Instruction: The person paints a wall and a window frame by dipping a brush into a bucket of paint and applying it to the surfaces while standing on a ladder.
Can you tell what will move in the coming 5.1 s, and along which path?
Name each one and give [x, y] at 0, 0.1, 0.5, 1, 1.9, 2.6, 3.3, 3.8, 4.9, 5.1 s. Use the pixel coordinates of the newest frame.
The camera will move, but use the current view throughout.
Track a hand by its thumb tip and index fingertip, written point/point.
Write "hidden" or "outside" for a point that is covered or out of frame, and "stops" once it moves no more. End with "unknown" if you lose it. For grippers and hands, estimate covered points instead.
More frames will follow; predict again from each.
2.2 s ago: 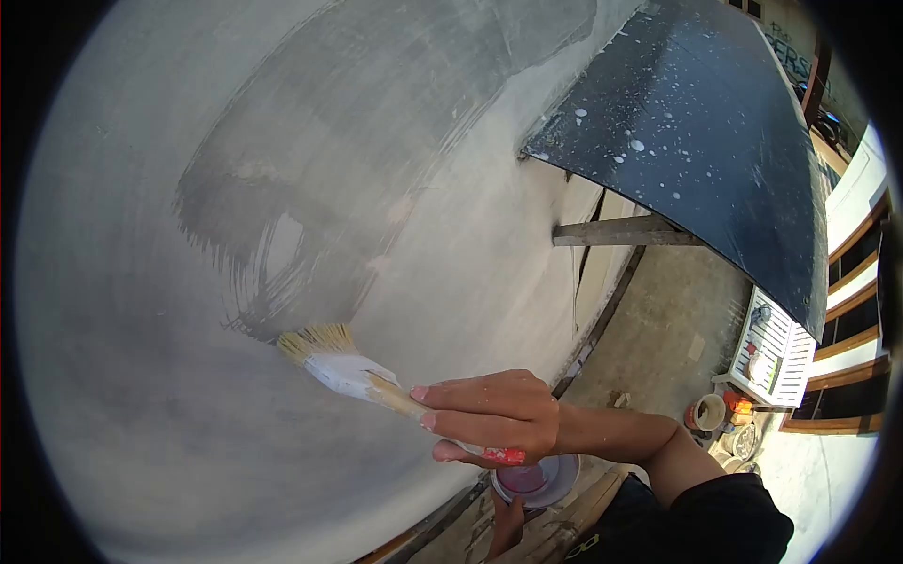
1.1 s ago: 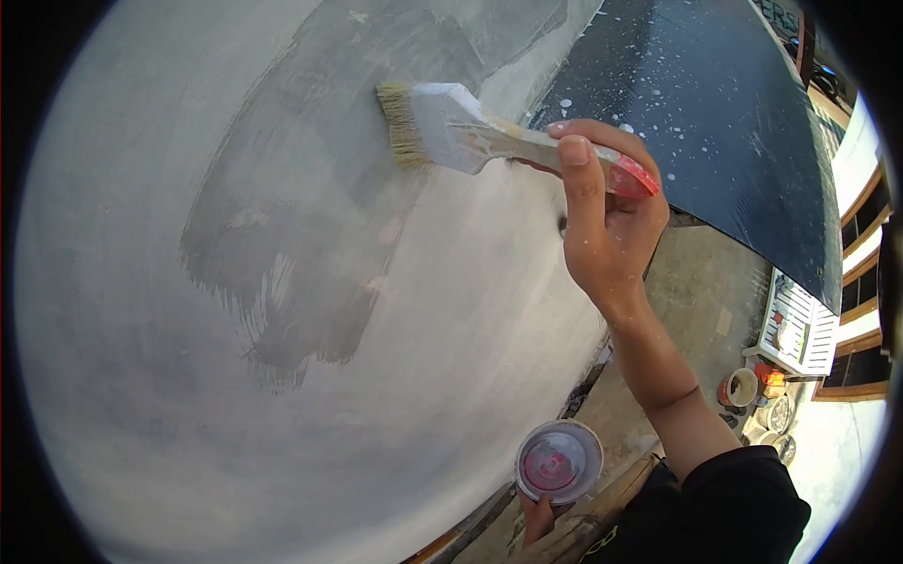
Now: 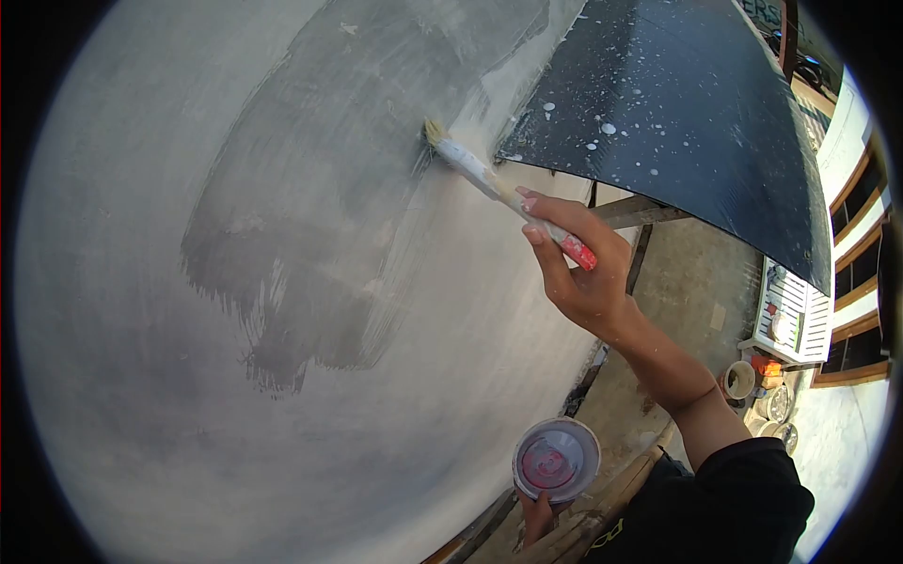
paintbrush with red-tipped handle: [501, 189] [479, 279] [552, 252] [468, 354] [483, 290] [441, 360] [494, 258] [525, 281] [551, 230] [486, 335]
right hand: [523, 231]/[532, 202] [515, 316]/[520, 291] [584, 269]/[579, 252] [511, 375]/[501, 346] [523, 317]/[516, 291] [478, 407]/[478, 385] [519, 311]/[524, 276] [553, 305]/[552, 280] [570, 266]/[571, 244] [510, 378]/[513, 351]

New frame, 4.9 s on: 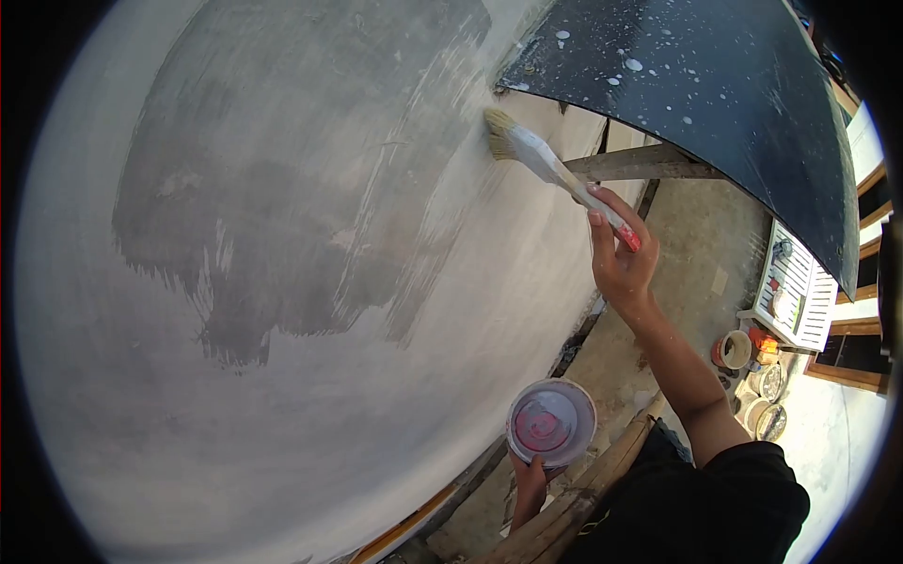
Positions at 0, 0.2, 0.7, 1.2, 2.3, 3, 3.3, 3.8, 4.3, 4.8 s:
paintbrush with red-tipped handle: [562, 173] [480, 295] [543, 185] [395, 397] [414, 269] [386, 387] [536, 221] [608, 315] [596, 365] [583, 373]
small plastic paint bucket: [552, 423] [553, 429] [553, 422] [561, 418] [553, 420] [554, 430] [550, 422] [551, 392] [560, 365] [565, 371]
left hand: [543, 457]/[519, 434] [545, 456]/[521, 432] [545, 454]/[520, 431] [539, 454]/[514, 433] [543, 452]/[520, 433] [545, 452]/[521, 430] [541, 454]/[518, 430] [538, 430]/[512, 408] [553, 408]/[521, 374] [558, 414]/[528, 377]
right hand: [582, 218]/[585, 192] [506, 346]/[511, 316] [569, 229]/[568, 200] [444, 430]/[438, 405] [473, 296]/[467, 260] [432, 416]/[423, 388] [585, 220]/[566, 216] [637, 305]/[627, 306] [621, 374]/[610, 361] [601, 392]/[593, 376]

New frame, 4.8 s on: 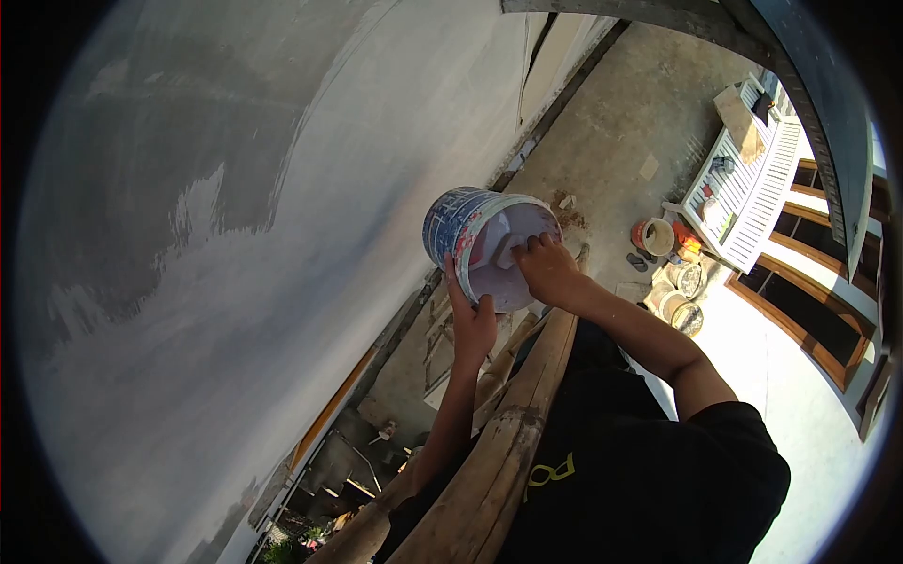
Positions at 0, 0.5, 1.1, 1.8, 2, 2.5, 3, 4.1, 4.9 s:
paintbrush with red-tipped handle: [511, 250] [524, 255] [528, 272] [544, 267] [536, 269] [524, 265] [529, 270] stops
small plastic paint bucket: [491, 248] [488, 252] [488, 257] [502, 263] [495, 264] [489, 261] [489, 261] [479, 267] [478, 269]
left hand: [484, 299]/[447, 254] [477, 298]/[442, 259] [482, 299]/[444, 263] [485, 305]/[452, 268] [481, 307]/[447, 270] [475, 306]/[439, 272] [475, 306]/[440, 270] [466, 310]/[431, 275] [464, 312]/[430, 277]
right hand: [532, 275]/[523, 254] [537, 263]/[537, 251] [548, 279]/[547, 265] [565, 289]/[563, 272] [562, 290]/[562, 274] [554, 290]/[553, 274] [554, 291]/[552, 275] stops

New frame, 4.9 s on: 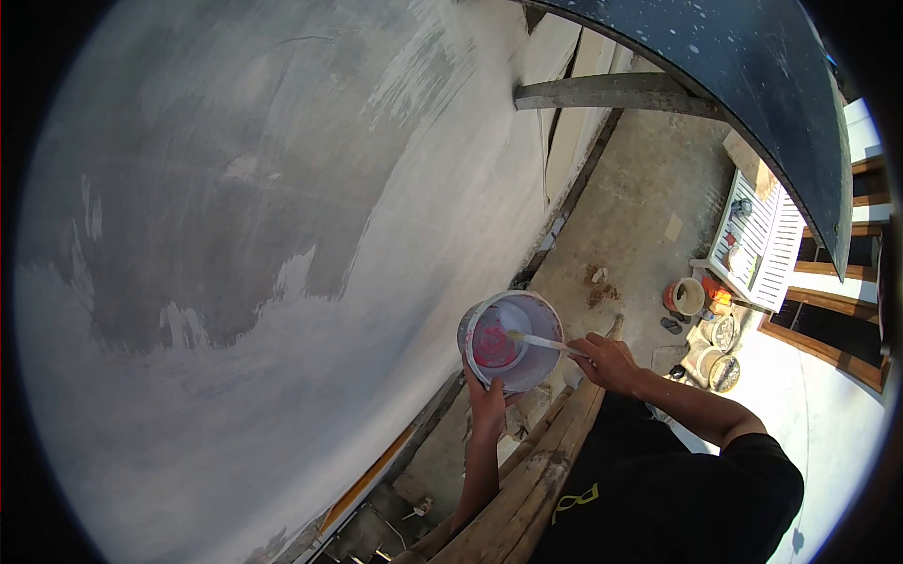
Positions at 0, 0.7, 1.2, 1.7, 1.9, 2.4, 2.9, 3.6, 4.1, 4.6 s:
paintbrush with red-tipped handle: [550, 344] [546, 347] [546, 344] [546, 323] [508, 262] [504, 140] [466, 218] [487, 209] [525, 146] [425, 327]
small plastic paint bucket: [511, 343] [511, 345] [512, 344] [510, 344] [508, 344] [501, 383] [500, 407] [497, 397] stops
left hand: [499, 380]/[469, 351] [500, 383]/[470, 354] [498, 381]/[470, 353] [497, 380]/[468, 354] [496, 379]/[470, 356] [493, 405]/[478, 391] [492, 430]/[480, 427] [489, 420]/[478, 416] stops
right hand: [574, 360]/[571, 347] [572, 362]/[568, 348] [570, 361]/[567, 348] [566, 335]/[568, 323] [537, 278]/[538, 260] [543, 162]/[546, 143] [484, 268]/[489, 224] [516, 231]/[510, 212] [539, 179]/[542, 159] [459, 341]/[448, 320]

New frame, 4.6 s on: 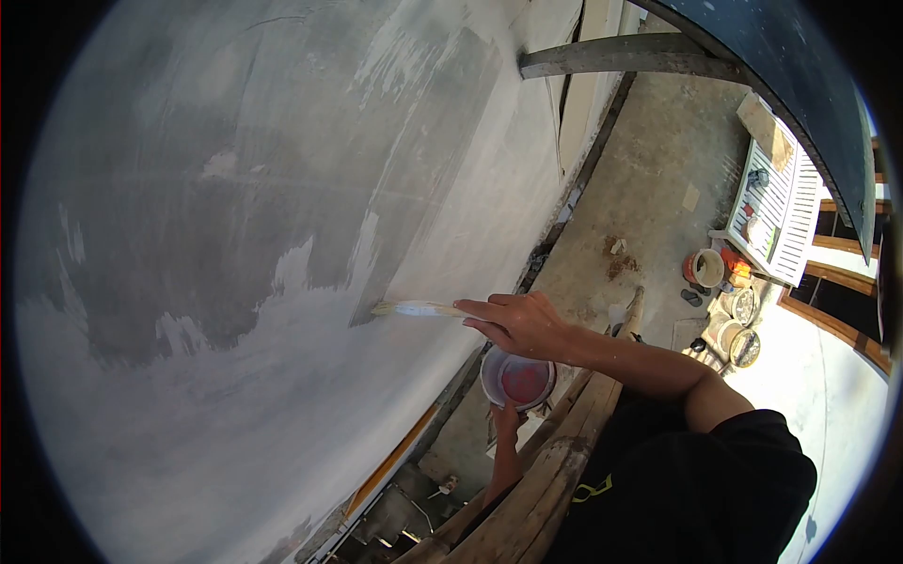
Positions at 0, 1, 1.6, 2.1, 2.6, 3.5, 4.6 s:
paintbrush with red-tipped handle: [437, 310] [452, 312] [538, 130] [459, 280] [537, 138] [564, 113] [544, 142]
right hand: [474, 323]/[461, 301] [485, 326]/[473, 304] [553, 163]/[556, 144] [494, 292]/[485, 274] [552, 169]/[554, 148] [576, 141]/[577, 122] [557, 169]/[559, 152]

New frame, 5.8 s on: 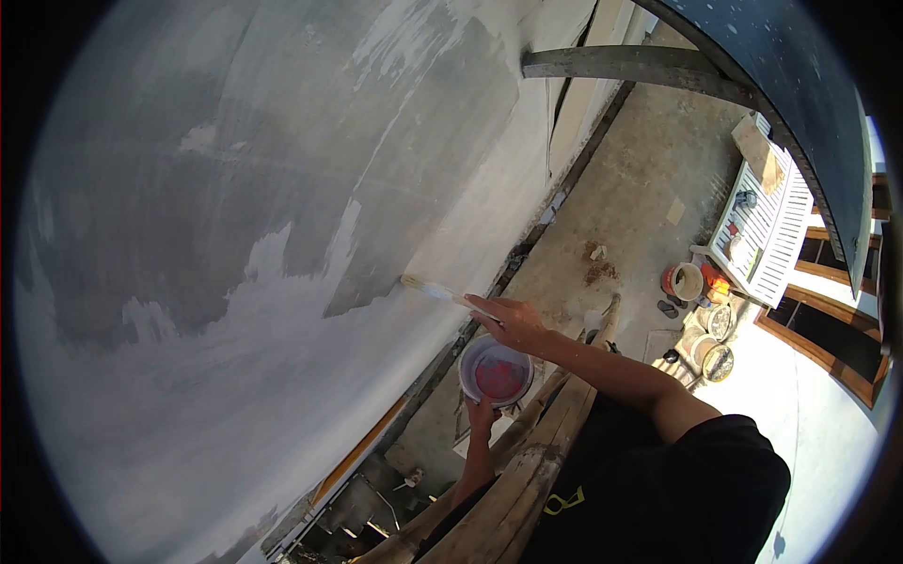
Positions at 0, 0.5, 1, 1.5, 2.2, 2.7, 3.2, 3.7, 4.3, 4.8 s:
paintbrush with red-tipped handle: [451, 298] [535, 159] [422, 318] [521, 169] [442, 205] [350, 378] [503, 127] [357, 339] [318, 409] [447, 172]
right hand: [476, 314]/[470, 292] [554, 184]/[554, 166] [449, 340]/[446, 310] [529, 205]/[529, 185] [487, 243]/[477, 208] [398, 414]/[376, 362] [520, 196]/[520, 157] [412, 366]/[392, 327] [381, 439]/[350, 387] [470, 282]/[468, 209]

